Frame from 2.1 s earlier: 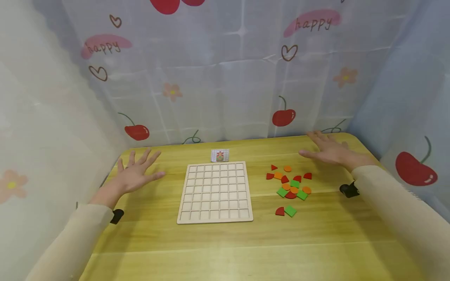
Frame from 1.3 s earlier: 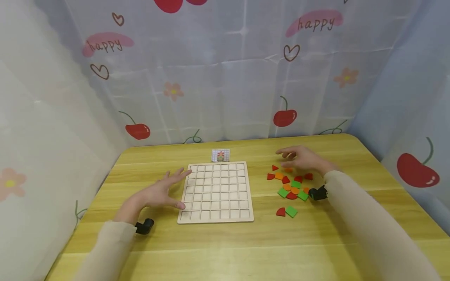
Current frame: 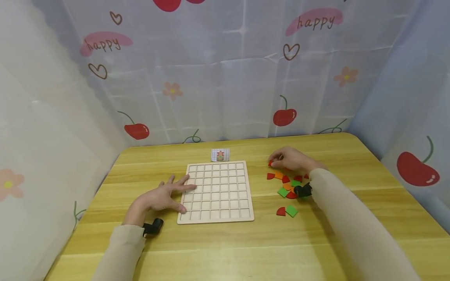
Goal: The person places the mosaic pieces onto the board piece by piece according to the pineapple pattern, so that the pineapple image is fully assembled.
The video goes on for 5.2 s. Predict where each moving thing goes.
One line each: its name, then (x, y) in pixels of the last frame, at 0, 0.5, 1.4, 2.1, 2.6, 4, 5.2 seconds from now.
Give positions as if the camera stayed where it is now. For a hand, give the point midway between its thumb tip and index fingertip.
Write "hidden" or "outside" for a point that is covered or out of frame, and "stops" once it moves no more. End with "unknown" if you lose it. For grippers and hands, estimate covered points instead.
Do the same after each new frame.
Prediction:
red triangle mosaic piece: (271, 164) (242, 163) (215, 172) stops
right hand: (272, 164) (244, 164) (217, 173) (217, 173) (220, 173) (274, 169) (310, 176)

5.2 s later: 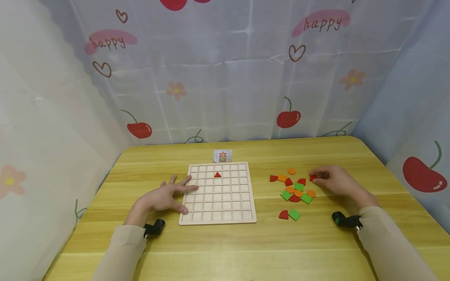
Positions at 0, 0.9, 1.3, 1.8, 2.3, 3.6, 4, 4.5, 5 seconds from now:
red quarter-circle mosaic piece: (313, 178) (315, 177) (312, 176) (299, 169) (277, 164) (211, 180) stops
right hand: (314, 178) (318, 180) (316, 178) (304, 172) (281, 166) (215, 181) stops

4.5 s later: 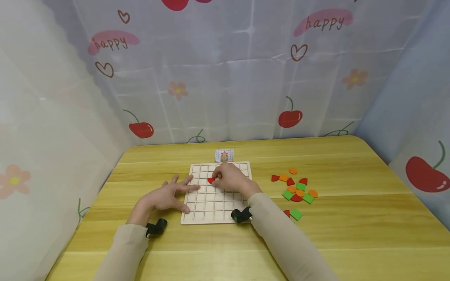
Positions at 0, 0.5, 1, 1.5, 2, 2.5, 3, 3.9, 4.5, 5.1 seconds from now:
orange square mosaic piece: (284, 178) (284, 178) (284, 178) (284, 178) (284, 178) (284, 178) (283, 176) (246, 170) (224, 178) (218, 181)
right hand: (215, 181) (215, 182) (219, 181) (240, 177) (271, 174) (285, 176) (284, 175) (248, 172) (225, 179) (221, 181)

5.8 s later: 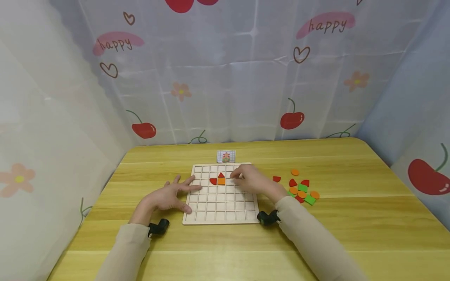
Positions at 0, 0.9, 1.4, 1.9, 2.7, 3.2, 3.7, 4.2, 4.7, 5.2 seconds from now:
red quarter-circle mosaic piece: (276, 179) (276, 179) (276, 179) (275, 178) (244, 174) (231, 178) stops
right hand: (235, 179) (275, 178) (278, 181) (277, 180) (246, 176) (232, 181) (232, 180) (230, 181) (229, 181) (241, 179)

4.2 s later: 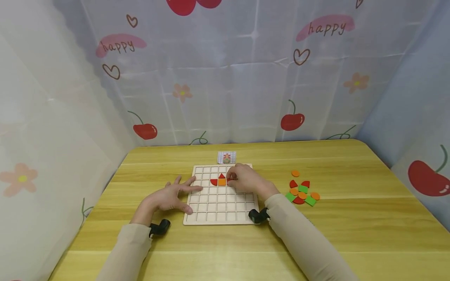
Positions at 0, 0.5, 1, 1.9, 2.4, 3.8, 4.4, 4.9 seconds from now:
red quarter-circle mosaic piece: (306, 183) (306, 183) (306, 183) (306, 183) (305, 183) (295, 177) (260, 174) (231, 179)
right hand: (231, 182) (229, 182) (241, 179) (290, 177) (306, 183) (299, 178) (265, 175) (235, 181)

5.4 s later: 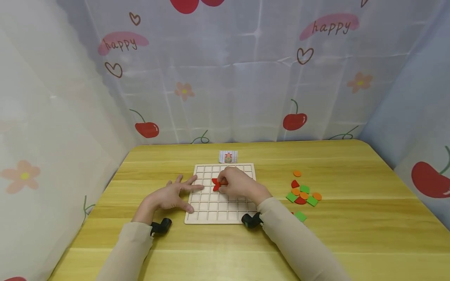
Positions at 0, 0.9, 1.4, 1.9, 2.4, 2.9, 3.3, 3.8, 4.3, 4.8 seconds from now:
orange round mosaic piece: (297, 174) (297, 174) (297, 174) (297, 174) (297, 174) (297, 174) (297, 174) (298, 173) (295, 171) (269, 172)
right hand: (222, 187) (221, 188) (221, 188) (236, 189) (260, 184) (283, 176) (299, 173) (299, 174) (297, 174) (271, 175)

